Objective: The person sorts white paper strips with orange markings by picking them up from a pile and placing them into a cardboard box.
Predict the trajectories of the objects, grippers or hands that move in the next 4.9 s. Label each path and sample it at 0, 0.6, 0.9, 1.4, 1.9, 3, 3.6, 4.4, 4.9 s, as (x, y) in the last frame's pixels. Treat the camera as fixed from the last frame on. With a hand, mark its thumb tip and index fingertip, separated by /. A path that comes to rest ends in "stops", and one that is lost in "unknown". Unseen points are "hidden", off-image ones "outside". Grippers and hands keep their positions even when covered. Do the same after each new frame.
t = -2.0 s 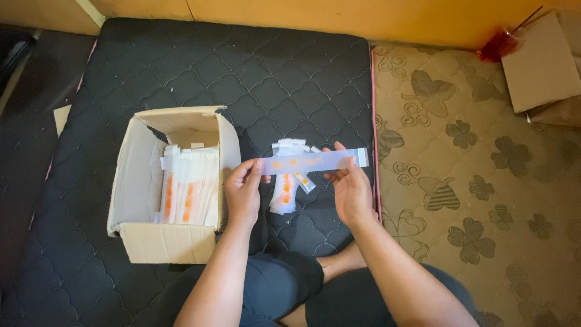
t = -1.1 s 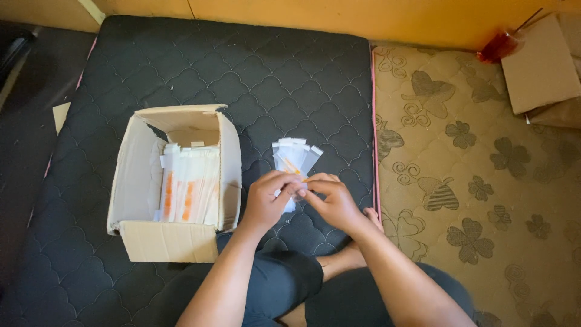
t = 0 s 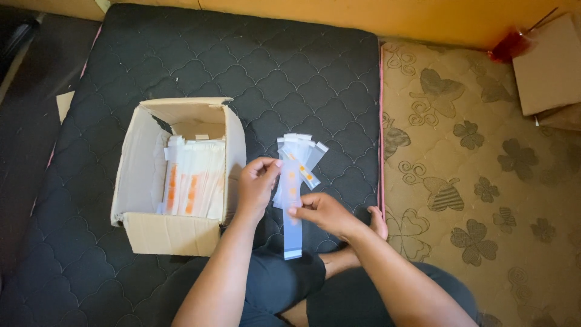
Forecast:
wide translucent strip with orange markings: (291, 208) (288, 209) (289, 209) (289, 208) (288, 208) (338, 171) (326, 162) (311, 156) (303, 157)
left hand: (279, 162)/(282, 165) (272, 159)/(275, 160) (271, 158)/(274, 159) (272, 157)/(274, 160) (272, 157)/(274, 160) (282, 163)/(294, 168) (281, 165)/(282, 165) (268, 158)/(270, 158) (261, 155)/(262, 155)
right hand: (289, 211)/(288, 213) (289, 238)/(292, 236) (288, 236)/(291, 235) (286, 236)/(290, 235) (284, 236)/(287, 233) (314, 175)/(313, 170) (339, 162)/(332, 163) (364, 157)/(351, 146) (358, 157)/(341, 156)

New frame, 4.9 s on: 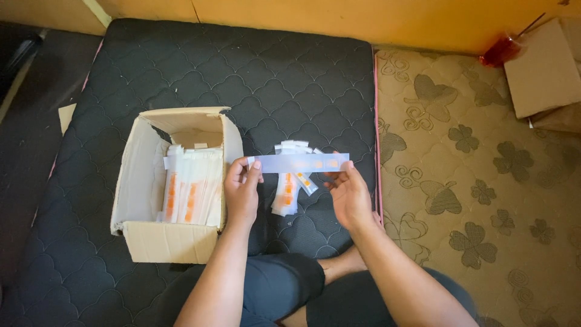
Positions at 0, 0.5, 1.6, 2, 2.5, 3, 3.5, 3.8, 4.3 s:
left hand: (257, 162)/(258, 163) (256, 161)/(258, 161) (251, 161)/(253, 158) (251, 160)/(254, 159) (253, 162)/(256, 158) (280, 174)/(268, 157) (269, 164)/(268, 163) (268, 167)/(265, 164) (260, 164)/(258, 163)
right hand: (352, 162)/(336, 161) (354, 162)/(336, 162) (350, 162)/(334, 164) (346, 161)/(335, 161) (349, 163)/(339, 160) (352, 162)/(342, 163) (349, 162)/(342, 159) (344, 166)/(347, 148) (340, 164)/(338, 152)

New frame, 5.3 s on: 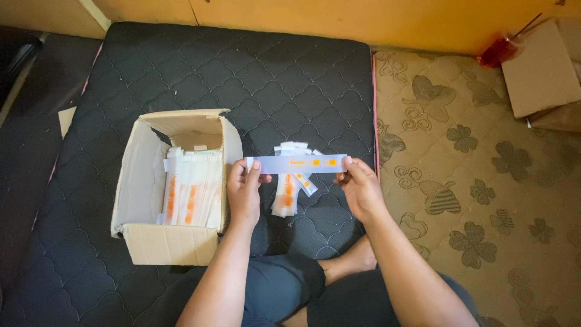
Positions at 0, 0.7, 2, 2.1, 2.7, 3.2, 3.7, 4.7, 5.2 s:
wide translucent strip with orange markings: (297, 164) (297, 164) (296, 165) (296, 165) (295, 165) (281, 177) (302, 193) (297, 197) (284, 186)
left hand: (257, 162)/(259, 164) (255, 161)/(256, 166) (253, 160)/(254, 166) (253, 161)/(254, 166) (252, 160)/(253, 165) (268, 167)/(269, 169) (288, 178)/(292, 178) (284, 174)/(285, 174) (270, 166)/(273, 168)
right hand: (348, 158)/(343, 165) (348, 159)/(344, 165) (349, 159)/(345, 166) (348, 159)/(344, 166) (349, 159)/(344, 165) (323, 172)/(326, 153) (297, 200)/(299, 207) (297, 206)/(298, 210) (291, 235)/(287, 226)

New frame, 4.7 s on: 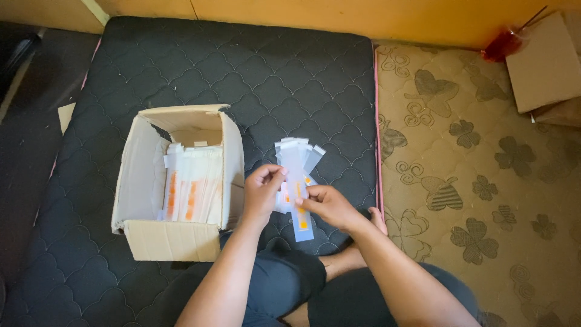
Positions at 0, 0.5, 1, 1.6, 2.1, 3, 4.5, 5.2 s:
wide translucent strip with orange markings: (298, 193) (285, 182) (285, 183) (285, 182) (283, 181) (284, 181) (303, 171) (288, 163)
left hand: (285, 169)/(285, 170) (271, 162)/(273, 163) (272, 161)/(273, 163) (272, 160)/(273, 161) (270, 160)/(271, 162) (270, 160)/(271, 161) (292, 179)/(291, 165) (279, 170)/(281, 163)
right hand: (298, 202)/(299, 206) (291, 231)/(288, 222) (293, 233)/(287, 223) (292, 233)/(286, 223) (292, 233)/(287, 221) (292, 232)/(287, 222) (309, 183)/(311, 164) (307, 181)/(306, 168)

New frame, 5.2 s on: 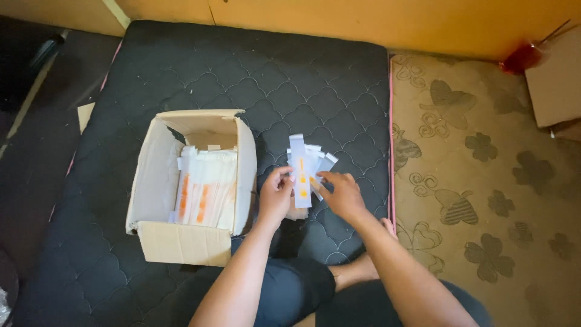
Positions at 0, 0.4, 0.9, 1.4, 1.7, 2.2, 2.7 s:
wide translucent strip with orange markings: (300, 171) (296, 180) stops
narrow translucent strip with orange markings: (315, 183) (312, 182) (326, 157) (308, 183) stops
left hand: (292, 178)/(293, 170) (288, 184)/(289, 179) (292, 188)/(292, 183) (295, 189)/(295, 183) (220, 162)/(221, 163) (190, 183)/(192, 183) (174, 188)/(178, 186)
right hand: (319, 189)/(318, 176) (320, 197)/(320, 180) (337, 179)/(334, 167) (316, 194)/(316, 181) (268, 172)/(263, 159) (211, 207)/(213, 203) (201, 207)/(203, 205)

